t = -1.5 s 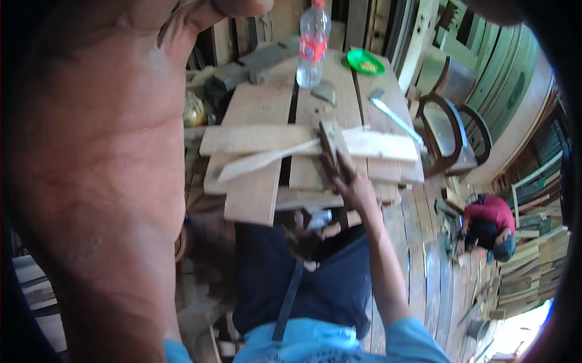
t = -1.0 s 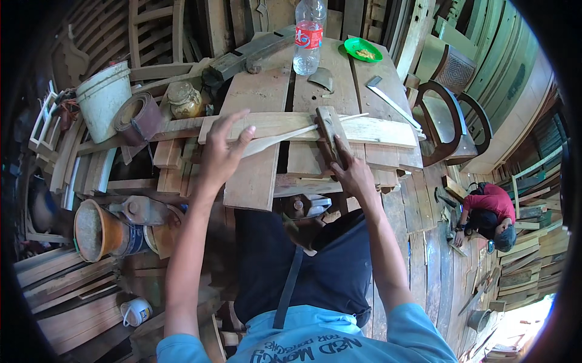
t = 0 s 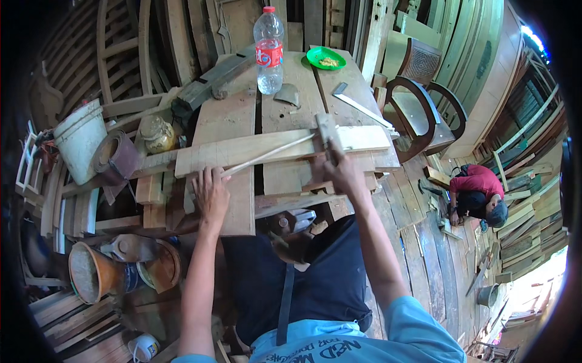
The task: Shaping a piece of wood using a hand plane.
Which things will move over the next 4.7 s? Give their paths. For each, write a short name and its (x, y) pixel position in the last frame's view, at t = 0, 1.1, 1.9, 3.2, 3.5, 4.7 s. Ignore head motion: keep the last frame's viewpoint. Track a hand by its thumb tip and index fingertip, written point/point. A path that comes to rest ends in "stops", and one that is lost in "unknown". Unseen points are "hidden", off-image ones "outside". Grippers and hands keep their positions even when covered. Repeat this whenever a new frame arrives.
flat wooden sanding block: (329, 139) (264, 169) (349, 139) (303, 149) (326, 138) (319, 144)
thin tapered wooden stick: (259, 159) (256, 160) (278, 151) (266, 161) (275, 157) (277, 157)
right hand: (318, 165)/(324, 142) (282, 190)/(281, 163) (335, 158)/(344, 139) (311, 176)/(315, 153) (321, 161)/(329, 144) (315, 168)/(322, 146)

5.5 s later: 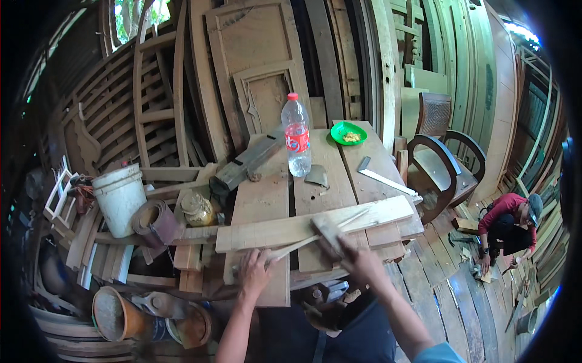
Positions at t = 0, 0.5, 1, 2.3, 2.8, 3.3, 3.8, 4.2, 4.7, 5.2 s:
flat wooden sanding block: (332, 238) (339, 230) (377, 214) (348, 225) (358, 224) (336, 240) (366, 223) (331, 238) (360, 218) (340, 231)
thin tapered wooden stick: (298, 244) (301, 239) (312, 234) (302, 240) (306, 239) (303, 240) (312, 237) (301, 243) (307, 235) (298, 239)
right hand: (344, 254)/(347, 230) (343, 257)/(347, 231) (365, 239)/(373, 219) (347, 255)/(352, 228) (356, 249)/(363, 225) (352, 259)/(353, 234) (361, 251)/(366, 227) (344, 258)/(346, 233) (348, 244)/(355, 221) (349, 251)/(354, 227)

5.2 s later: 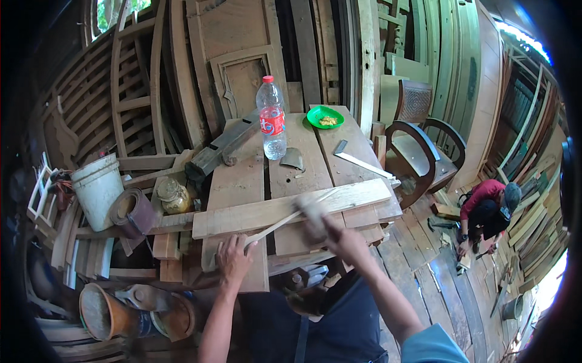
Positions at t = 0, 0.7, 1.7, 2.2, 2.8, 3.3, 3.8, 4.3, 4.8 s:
flat wooden sanding block: (316, 217) (342, 200) (309, 215) (335, 199) (329, 202) (293, 235) (344, 198) (305, 223) (309, 219)
right hand: (326, 238)/(331, 212) (329, 230)/(336, 206) (312, 246)/(314, 219) (326, 231)/(333, 206) (324, 235)/(331, 209) (314, 248)/(311, 222) (333, 226)/(340, 203) (320, 242)/(322, 216) (318, 247)/(317, 219)

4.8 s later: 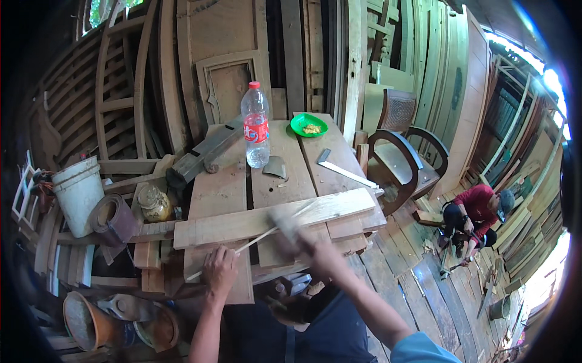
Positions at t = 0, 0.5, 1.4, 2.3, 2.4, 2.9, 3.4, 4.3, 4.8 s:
flat wooden sanding block: (290, 230) (289, 219) (283, 235) (306, 218) stops
thin tapered wooden stick: (256, 240) (258, 239) (252, 242) (253, 233) (255, 232) (248, 232) stops
left hand: (236, 255)/(231, 257) (235, 256)/(230, 259) (236, 255)/(229, 254) (236, 252)/(233, 244) (234, 252)/(231, 243) (227, 249)/(225, 240) stops
right hand: (300, 258)/(298, 230) (302, 242)/(294, 219) (303, 259)/(298, 236) (359, 208)/(332, 205) (375, 219)/(344, 208) (360, 284)/(353, 264) (337, 336)/(329, 318) (336, 327)/(318, 311) (388, 297)/(361, 280)

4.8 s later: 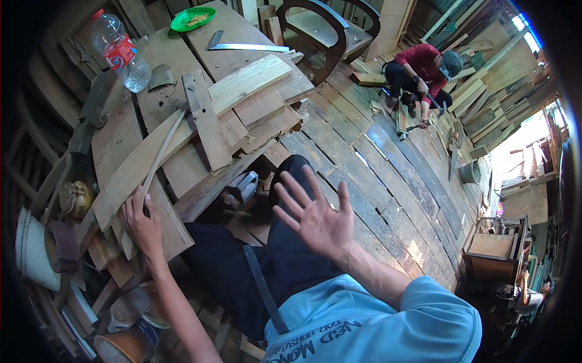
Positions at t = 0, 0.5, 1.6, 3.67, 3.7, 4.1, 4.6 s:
thin tapered wooden stick: (156, 163) (151, 164) (171, 178) (173, 170) (171, 173) (167, 175) (161, 166)
piece of yellow fried snack: (196, 20) (196, 20) (193, 23) outside (189, 3) (123, 88) hidden
left hand: (144, 196)/(139, 187) (144, 193)/(136, 185) (159, 212)/(151, 203) (160, 208)/(151, 199) (160, 208)/(151, 199) (160, 205)/(151, 193) (153, 198)/(146, 187)
right hand: (345, 179)/(302, 166) (290, 253)/(287, 232) (192, 29)/(200, 23) (191, 4)/(185, 6) (190, 6)/(184, 8) (144, 100)/(143, 91) (224, 275)/(170, 260)

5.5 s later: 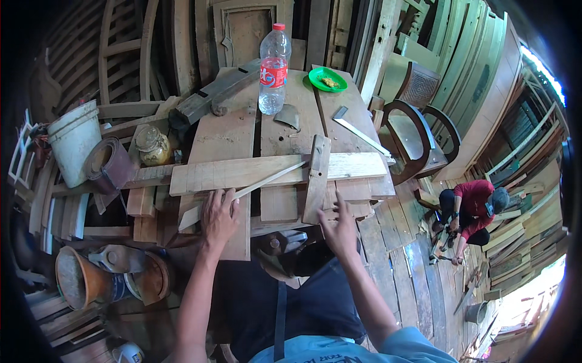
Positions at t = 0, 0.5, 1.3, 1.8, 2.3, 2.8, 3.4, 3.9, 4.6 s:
flat wooden sanding block: (317, 179) (313, 177) (302, 178) (308, 177) (307, 174) (319, 170) (293, 178) (298, 180) (293, 184)
right hand: (321, 215)/(340, 194) (306, 211)/(325, 178) (308, 209)/(316, 177) (313, 206)/(321, 177) (312, 204)/(320, 173) (316, 203)/(325, 176) (307, 207)/(315, 175) (306, 213)/(311, 180) (312, 211)/(316, 180)

